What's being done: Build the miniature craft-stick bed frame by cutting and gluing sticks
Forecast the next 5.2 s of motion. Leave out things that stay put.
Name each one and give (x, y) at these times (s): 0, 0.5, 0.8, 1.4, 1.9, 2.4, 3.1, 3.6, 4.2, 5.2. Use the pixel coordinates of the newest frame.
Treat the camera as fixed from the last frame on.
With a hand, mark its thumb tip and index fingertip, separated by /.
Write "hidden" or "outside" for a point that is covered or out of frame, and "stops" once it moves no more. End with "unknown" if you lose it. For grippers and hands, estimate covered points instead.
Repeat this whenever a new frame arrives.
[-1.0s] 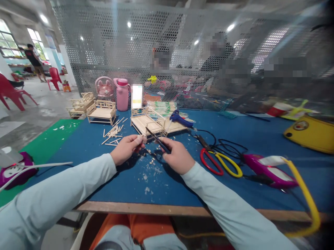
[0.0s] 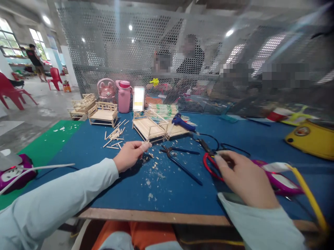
scissors with red and yellow handles: (216, 159) (221, 162) (202, 151) (171, 141) (170, 143) (163, 145) (156, 152) (158, 153) (169, 146) (166, 145)
short wooden stick piece: (148, 143) (150, 144) (152, 144) (154, 146) (153, 146) (143, 138) (146, 140) (147, 141) (148, 146) (152, 144)
left hand: (152, 144)/(151, 150) (155, 148)/(153, 150) (155, 146)/(156, 146) (156, 149)/(156, 147) (155, 147)/(155, 149) (146, 132)/(142, 145) (149, 135)/(147, 146) (151, 135)/(146, 150) (148, 141)/(152, 154) (155, 143)/(151, 156)
right hand: (213, 154)/(212, 153) (227, 170)/(222, 160) (187, 156)/(190, 150) (154, 144)/(162, 135) (151, 146)/(161, 136) (162, 146)/(156, 147) (157, 158)/(142, 148) (154, 151)/(148, 155) (154, 148)/(157, 141) (161, 147)/(155, 142)

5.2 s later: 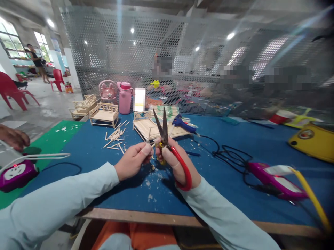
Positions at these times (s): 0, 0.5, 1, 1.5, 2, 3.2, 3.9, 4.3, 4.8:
scissors with red and yellow handles: (166, 147) (165, 148) (158, 152) (159, 154) (159, 155) (163, 158) (169, 146) (174, 144) (170, 146)
left hand: (156, 144)/(151, 157) (149, 137)/(147, 150) (150, 137)/(146, 151) (150, 137)/(146, 151) (150, 137)/(147, 150) (153, 140)/(148, 153) (157, 146)/(146, 162) (157, 148)/(159, 146) (156, 145)/(157, 147)
right hand: (161, 148)/(155, 144) (159, 151)/(153, 146) (152, 159)/(148, 150) (152, 162)/(147, 153) (156, 165)/(144, 149) (152, 157)/(152, 160) (154, 152)/(158, 141) (157, 146)/(160, 139) (153, 149)/(158, 140)

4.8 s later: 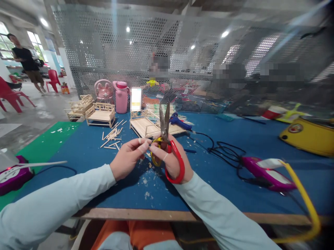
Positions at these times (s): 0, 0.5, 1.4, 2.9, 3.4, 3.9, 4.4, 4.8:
scissors with red and yellow handles: (166, 144) (167, 142) (165, 143) hidden (170, 142) (164, 145) (153, 150) (151, 153)
short wooden stick piece: (150, 144) (151, 148) (147, 143) (145, 140) (151, 144) (145, 139) (143, 135) (142, 135)
left hand: (152, 143)/(153, 145) (149, 149)/(150, 151) (149, 138)/(145, 152) (145, 136)/(138, 149) (154, 146)/(154, 149) (144, 135)/(142, 147) (143, 130)/(140, 146) (140, 132)/(139, 147)

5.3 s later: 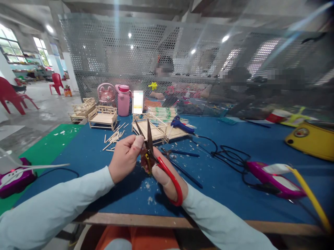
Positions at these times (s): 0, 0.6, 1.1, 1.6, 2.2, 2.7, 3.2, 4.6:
scissors with red and yellow handles: (153, 159) (153, 159) (153, 159) (153, 158) (166, 150) (167, 147) (171, 146) (154, 155)
short wooden stick piece: (145, 140) (145, 140) (145, 140) (147, 141) (147, 144) (152, 150) (154, 150) (145, 137)
left hand: (145, 134)/(140, 153) (147, 133)/(139, 152) (145, 135)/(138, 153) (145, 137)/(140, 154) (147, 138)/(142, 156) (152, 145)/(145, 162) (156, 150)/(157, 152) (145, 133)/(142, 149)
right hand: (152, 166)/(139, 150) (153, 167)/(139, 149) (152, 167)/(139, 150) (151, 161)/(139, 152) (155, 146)/(154, 146) (149, 154)/(155, 144) (152, 151)/(159, 140) (151, 162)/(140, 153)

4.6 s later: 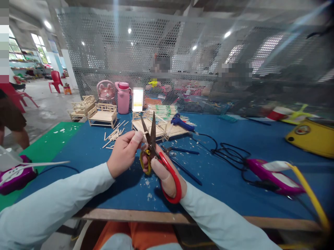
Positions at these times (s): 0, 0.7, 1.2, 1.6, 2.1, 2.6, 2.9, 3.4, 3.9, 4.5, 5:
scissors with red and yellow handles: (153, 152) (154, 154) (197, 133) (190, 135) (179, 138) (166, 143) (171, 141) (165, 145) (172, 144) (160, 148) (159, 150)
short wooden stick piece: (145, 134) (147, 137) (148, 145) (148, 149) (149, 154) (153, 146) (154, 144) (149, 139) (152, 146) (154, 131) (155, 133)
left hand: (145, 130)/(142, 146) (148, 133)/(141, 149) (135, 137)/(135, 138) (147, 148)/(148, 147) (145, 154)/(146, 157) (146, 148)/(149, 153) (155, 146)/(157, 148) (151, 132)/(146, 145) (154, 137)/(152, 156) (154, 126)/(150, 141) (154, 129)/(147, 142)
right hand: (150, 159)/(139, 150) (153, 156)/(143, 157) (190, 123)/(183, 129) (179, 127)/(177, 131) (169, 132)/(168, 135) (154, 146)/(159, 143) (155, 142)/(160, 137) (155, 143)/(154, 141) (155, 144)/(159, 138) (154, 151)/(147, 137) (150, 152)/(147, 146)

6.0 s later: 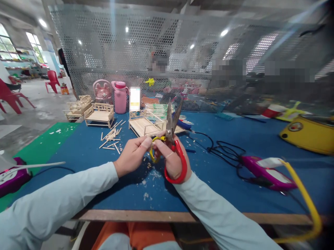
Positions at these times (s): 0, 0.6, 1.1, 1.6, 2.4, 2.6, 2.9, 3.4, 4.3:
scissors with red and yellow handles: (170, 142) (168, 142) (156, 146) (151, 150) (152, 151) (156, 147) (210, 173) (206, 162) (209, 161)
short wooden stick piece: (153, 140) (153, 143) (143, 137) (144, 134) (145, 135) (143, 135) (146, 143) (149, 148) (144, 136)
left hand: (152, 138)/(146, 154) (156, 144)/(156, 151) (145, 130)/(141, 145) (141, 131)/(141, 144) (142, 133)/(141, 147) (140, 132)/(141, 144) (146, 145)/(145, 151) (155, 147)/(147, 160) (145, 137)/(142, 141)
right hand: (154, 140)/(157, 136) (152, 143)/(154, 138) (146, 147)/(145, 142) (142, 156)/(140, 145) (144, 149)/(147, 159) (150, 141)/(149, 148) (201, 180)/(205, 167) (199, 159)/(192, 149) (154, 144)/(154, 148)

